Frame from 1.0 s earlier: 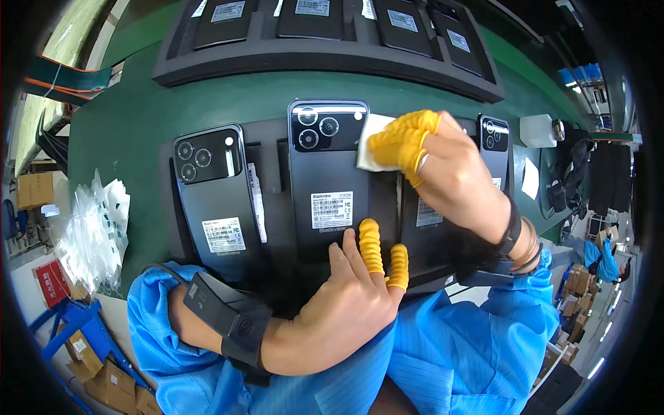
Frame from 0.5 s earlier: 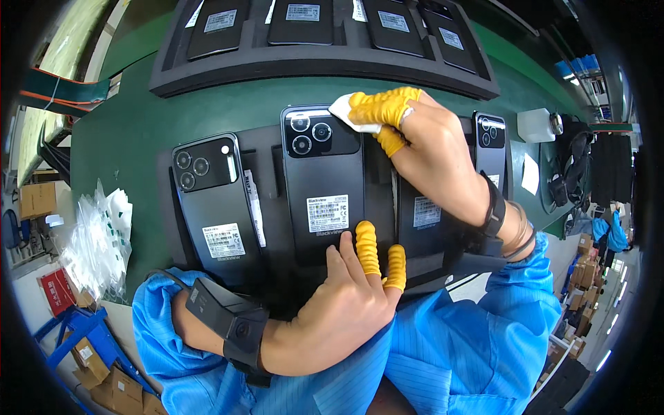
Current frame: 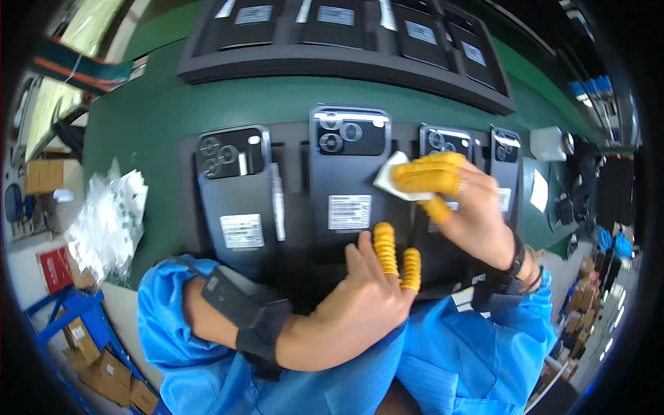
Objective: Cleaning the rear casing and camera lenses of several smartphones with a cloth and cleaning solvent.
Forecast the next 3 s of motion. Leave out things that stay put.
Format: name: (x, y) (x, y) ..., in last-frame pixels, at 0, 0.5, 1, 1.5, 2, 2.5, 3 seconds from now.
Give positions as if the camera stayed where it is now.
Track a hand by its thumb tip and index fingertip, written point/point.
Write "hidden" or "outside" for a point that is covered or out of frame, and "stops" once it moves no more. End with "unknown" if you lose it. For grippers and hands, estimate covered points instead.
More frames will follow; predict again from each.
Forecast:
white cleaning cloth: (394, 176) (419, 173) (573, 156) (567, 143) (581, 158) stops
dark blue smartphone: (446, 150) (446, 150) (446, 150) (446, 150) (446, 150) (466, 233) (467, 258)
dark blue smartphone: (505, 178) (505, 178) (505, 178) (505, 178) (505, 178) (530, 224) (528, 267)
left hand: (383, 286)/(400, 253) (401, 285)/(400, 258) (376, 283)/(394, 255) (372, 270)/(380, 241) (385, 188)/(398, 108) (419, 250)/(455, 170) (411, 260)/(447, 228)
right hand: (421, 198)/(409, 181) (439, 186)/(435, 174) (570, 167)/(576, 156) (565, 156)/(573, 143) (481, 170)/(502, 125) (513, 234)/(552, 180) (497, 264)/(542, 243)

